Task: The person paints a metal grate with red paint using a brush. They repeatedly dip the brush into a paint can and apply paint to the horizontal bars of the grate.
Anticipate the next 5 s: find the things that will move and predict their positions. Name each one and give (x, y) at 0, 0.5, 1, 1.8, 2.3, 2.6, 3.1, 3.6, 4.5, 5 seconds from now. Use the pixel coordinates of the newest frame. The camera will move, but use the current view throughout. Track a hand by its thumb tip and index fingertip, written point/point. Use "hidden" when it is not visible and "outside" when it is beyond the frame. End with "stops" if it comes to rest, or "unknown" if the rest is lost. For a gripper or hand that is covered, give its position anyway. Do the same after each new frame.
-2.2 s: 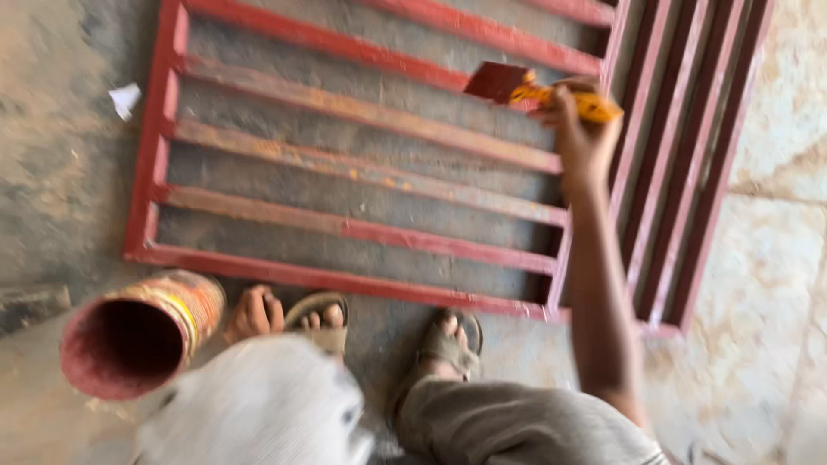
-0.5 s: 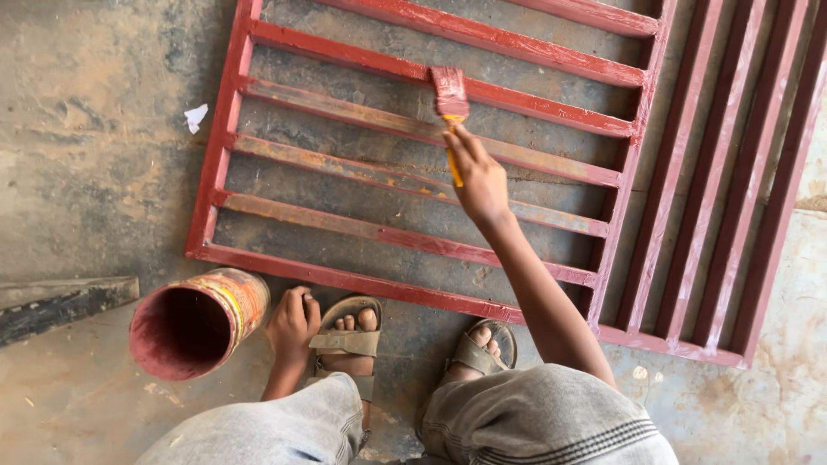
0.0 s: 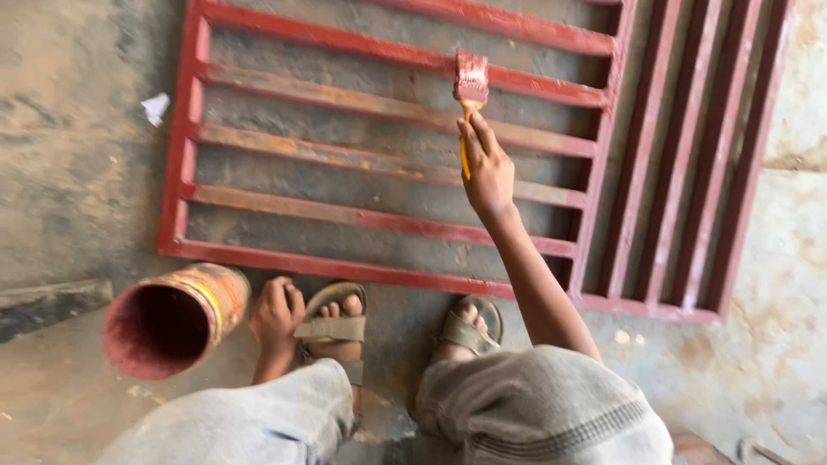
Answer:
paintbrush with yellow handle: (469, 108) (462, 118) (509, 98) (583, 148) (543, 107) (394, 46) (288, 7) (341, 38) (497, 105) (265, 61)
left hand: (288, 285)/(286, 280) (281, 287)/(280, 283) (281, 289)/(279, 284) (280, 290)/(279, 287) (293, 283)/(290, 278) (297, 284)/(296, 280) (302, 290)/(301, 285) (302, 292)/(302, 287) (293, 289)/(292, 286) (297, 298)/(297, 291)
right hand: (464, 139)/(458, 106) (454, 151)/(449, 109) (545, 88)/(535, 82) (617, 155)/(607, 147) (568, 115)/(559, 109) (433, 40)/(422, 31) outside (366, 16)/(356, 17) (494, 119)/(491, 99) (277, 105)/(257, 80)

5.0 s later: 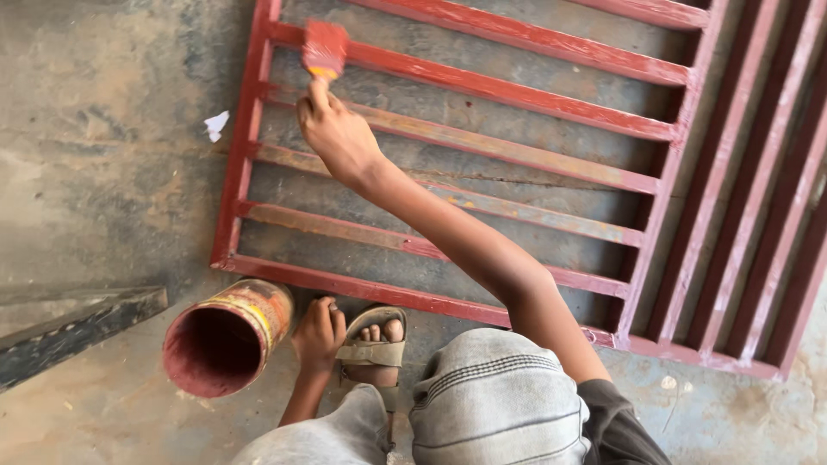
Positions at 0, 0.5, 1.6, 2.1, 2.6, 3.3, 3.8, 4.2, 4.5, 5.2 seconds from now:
paintbrush with yellow handle: (320, 78) (426, 107) (523, 132) (440, 109) (597, 138) (592, 173) (571, 197) (582, 175) (590, 175) (579, 127)
left hand: (332, 306)/(332, 299) (333, 300)/(333, 296) (319, 295)/(317, 290) (324, 299)/(324, 295) (329, 298)/(328, 294) (320, 295)/(319, 290) (319, 294)/(318, 290) (319, 296)/(319, 293) (320, 299)/(320, 295) (328, 301)/(328, 296)
right hand: (329, 120)/(312, 96) (431, 150)/(419, 133) (502, 158)/(500, 135) (448, 147)/(437, 135) (591, 157)/(572, 150) (636, 176)/(628, 174) (610, 208)/(600, 200) (620, 187)/(608, 177) (628, 180)/(619, 173) (581, 86)/(591, 97)

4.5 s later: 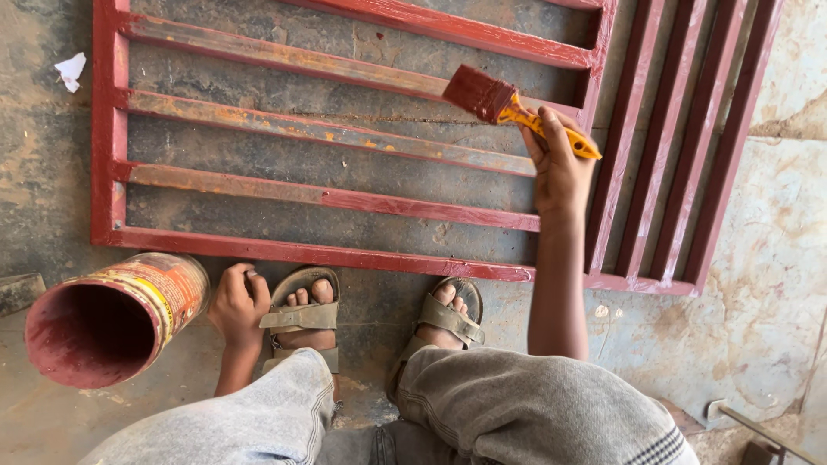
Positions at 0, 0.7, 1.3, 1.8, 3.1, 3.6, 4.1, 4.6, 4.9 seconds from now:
paintbrush with yellow handle: (517, 112) (495, 52) (507, 38) (504, 50) (521, 76) (530, 74) (549, 91) (518, 157) (529, 161)
right hand: (553, 114)/(545, 108) (492, 3)/(505, 17) outside/(526, 2) (516, 10)/(515, 26) (532, 41)/(537, 53) (540, 45)/(539, 58) (563, 76)/(565, 84) (513, 193)/(504, 174) (531, 199)/(518, 186)

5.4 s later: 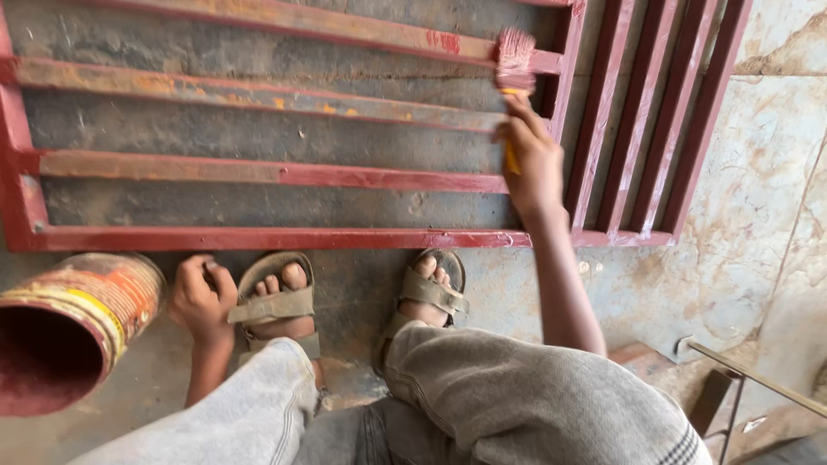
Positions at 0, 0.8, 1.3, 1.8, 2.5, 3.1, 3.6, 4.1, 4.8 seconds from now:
paintbrush with yellow handle: (514, 98) (427, 87) (483, 84) (440, 93) (409, 81) (449, 63) (435, 49) (453, 77) (478, 60)
right hand: (513, 150)/(503, 140) (427, 127)/(422, 129) (468, 128)/(464, 130) (442, 136)/(440, 136) (417, 114)/(418, 122) (488, 79)/(488, 68) (474, 59)/(467, 51) (483, 93)/(478, 78) (511, 66)/(506, 54)

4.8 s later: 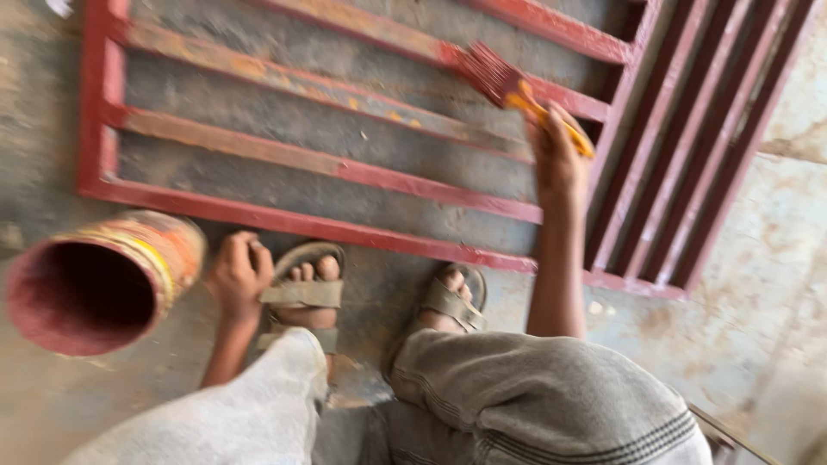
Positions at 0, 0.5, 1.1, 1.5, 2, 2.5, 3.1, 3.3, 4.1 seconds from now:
paintbrush with yellow handle: (526, 101) (540, 108) (450, 112) (464, 111) (408, 96) (427, 101) (222, 170) (250, 243) (231, 282)
open paint can: (103, 283) (103, 283) (103, 283) (103, 283) (103, 283) (103, 283) (116, 268) (174, 256) (193, 265)
left hand: (252, 241)/(252, 237) (246, 243)/(246, 239) (256, 248)/(255, 240) (233, 313)/(232, 297) (265, 279)/(269, 272) (214, 366)/(163, 360) (223, 252)/(114, 238) (264, 255)/(149, 261) (250, 282)/(169, 282)
right hand: (557, 111)/(553, 100) (563, 121)/(556, 113) (461, 148)/(448, 130) (462, 145)/(447, 132) (412, 148)/(399, 134) (440, 137)/(420, 124) (275, 175)/(239, 162) (298, 220)/(260, 241) (256, 304)/(240, 282)

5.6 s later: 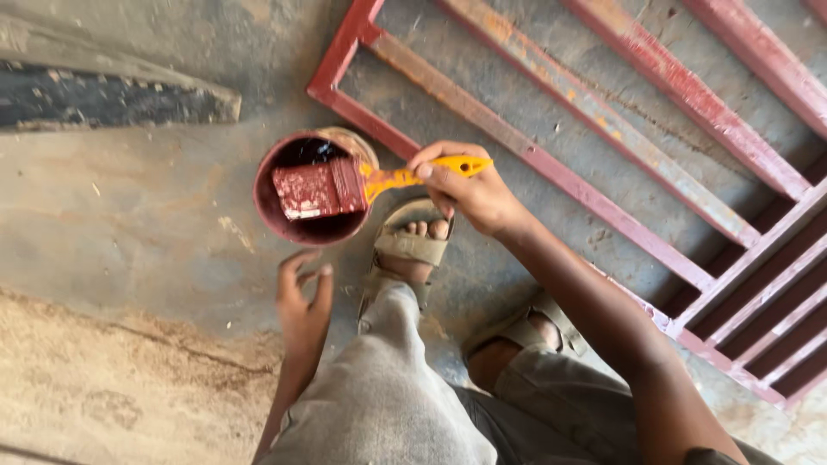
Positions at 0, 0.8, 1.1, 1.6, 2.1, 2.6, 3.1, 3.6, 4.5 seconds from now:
paintbrush with yellow handle: (379, 181) (624, 15) outside outside outside outside (590, 32) (549, 11) (603, 52)
left hand: (322, 272)/(307, 259) (474, 136)/(497, 134) (389, 26)/outside (459, 44)/(459, 21) (471, 99)/(469, 75) (482, 103)/(480, 80) (491, 116)/(493, 92) (489, 121)/(490, 98) (502, 125)/(505, 104)
right hand: (424, 168)/(415, 172) (686, 29)/(673, 17) outside outside outside (570, 17)/(566, 5) (609, 45)/(601, 33) (555, 55)/(550, 28) (593, 92)/(596, 70)

